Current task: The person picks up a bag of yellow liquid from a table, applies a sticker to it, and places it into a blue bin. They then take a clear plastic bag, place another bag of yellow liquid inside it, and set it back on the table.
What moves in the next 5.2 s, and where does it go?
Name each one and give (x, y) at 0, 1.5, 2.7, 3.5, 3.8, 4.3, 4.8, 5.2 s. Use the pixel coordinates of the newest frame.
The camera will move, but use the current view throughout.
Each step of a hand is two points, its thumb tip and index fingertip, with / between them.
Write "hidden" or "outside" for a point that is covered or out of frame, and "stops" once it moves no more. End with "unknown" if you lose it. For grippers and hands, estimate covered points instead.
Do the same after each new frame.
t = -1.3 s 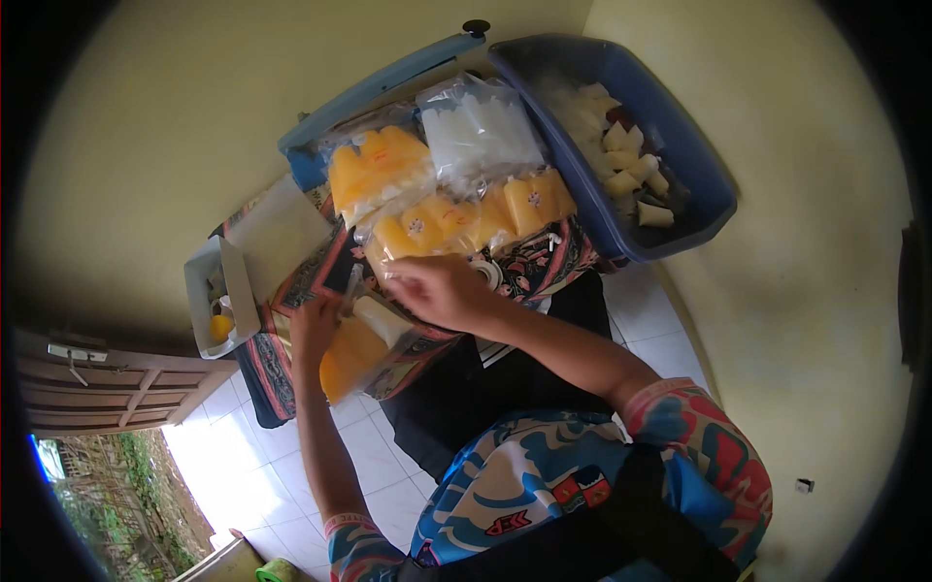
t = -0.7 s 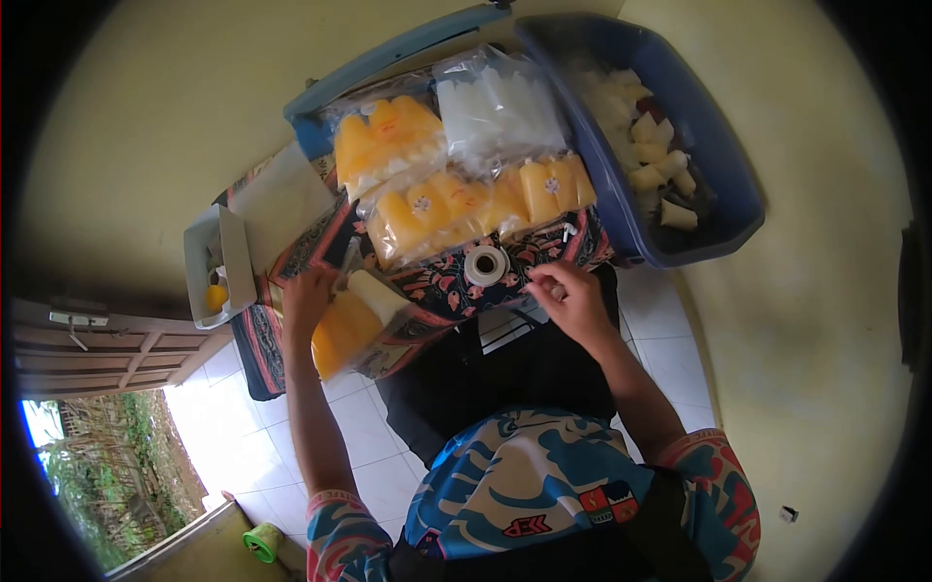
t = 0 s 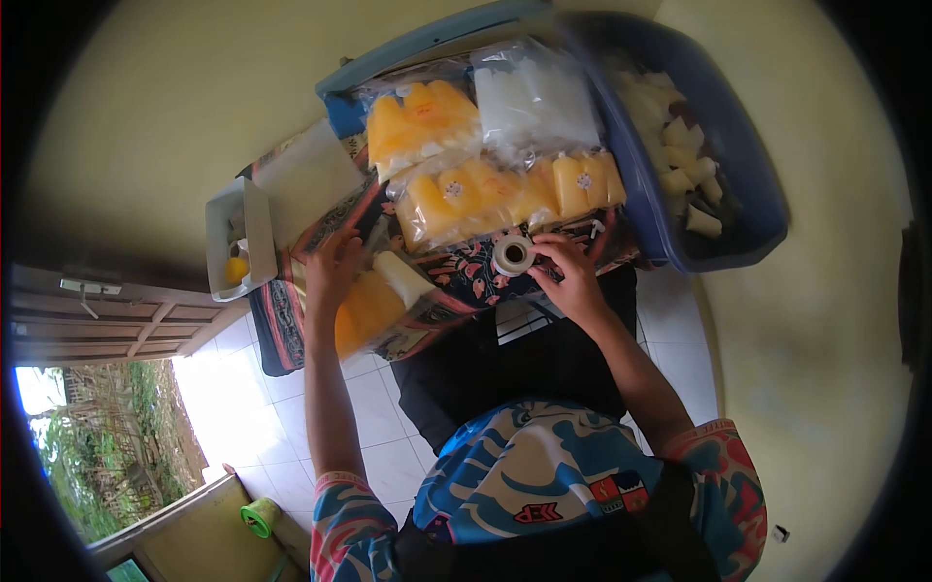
small round sticker: hidden hidden hidden hidden hidden (561, 238) (492, 261) (437, 280)
left hand: (355, 240)/(357, 239) (383, 240)/(372, 251) (397, 238)/(397, 225) (496, 268)/(499, 260) (498, 274)/(505, 267) (507, 278)/(515, 262) (349, 266)/(350, 253) (388, 242)/(394, 231)
right hand: (532, 272)/(534, 251) (527, 262)/(535, 246) (508, 267)/(509, 255) (508, 274)/(514, 262) (512, 278)/(520, 269) (569, 244)/(572, 241) (428, 306)/(428, 304) (386, 310)/(384, 302)

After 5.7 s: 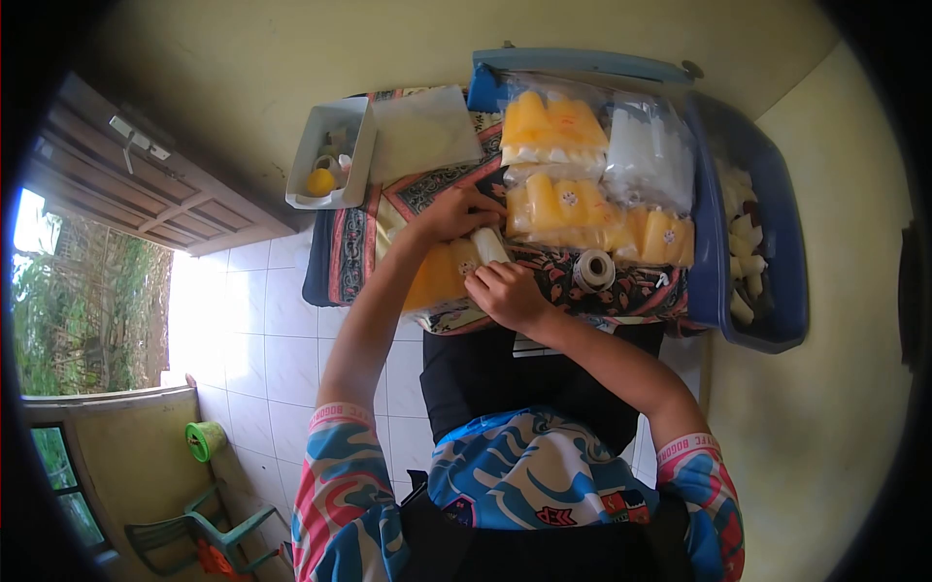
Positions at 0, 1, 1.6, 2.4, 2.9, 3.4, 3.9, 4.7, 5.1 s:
clear bag of yellow and white pouches: (451, 269) (449, 269) (447, 270) (573, 121) (568, 119) (574, 118) (602, 120) (576, 113) (576, 113)
small round sticker: (466, 268) (461, 269) (458, 276) (597, 117) (588, 113) (594, 113) stops
left hand: (493, 220)/(503, 212) (411, 231)/(408, 226) (394, 232)/(398, 243) (552, 78)/(534, 86) (547, 84)/(524, 86) (564, 91)/(560, 85) (583, 100)/(579, 82) (384, 259)/(378, 246) (449, 161)/(445, 138)
right hand: (475, 287)/(476, 283) (475, 228)/(486, 221) (481, 227)/(488, 231) (609, 83)/(616, 92) (599, 92)/(609, 97) (613, 94)/(625, 105) (686, 133)/(687, 129) (762, 277)/(761, 270) (762, 280)/(759, 277)

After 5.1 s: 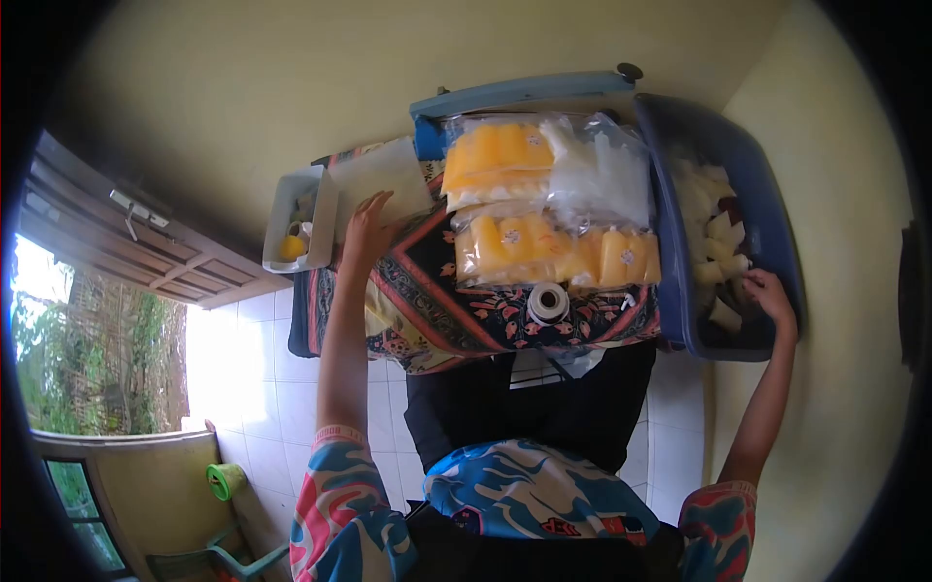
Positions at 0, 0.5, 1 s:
left hand: (398, 215)/(392, 195) (381, 210)/(380, 206) (369, 197)/(365, 200)

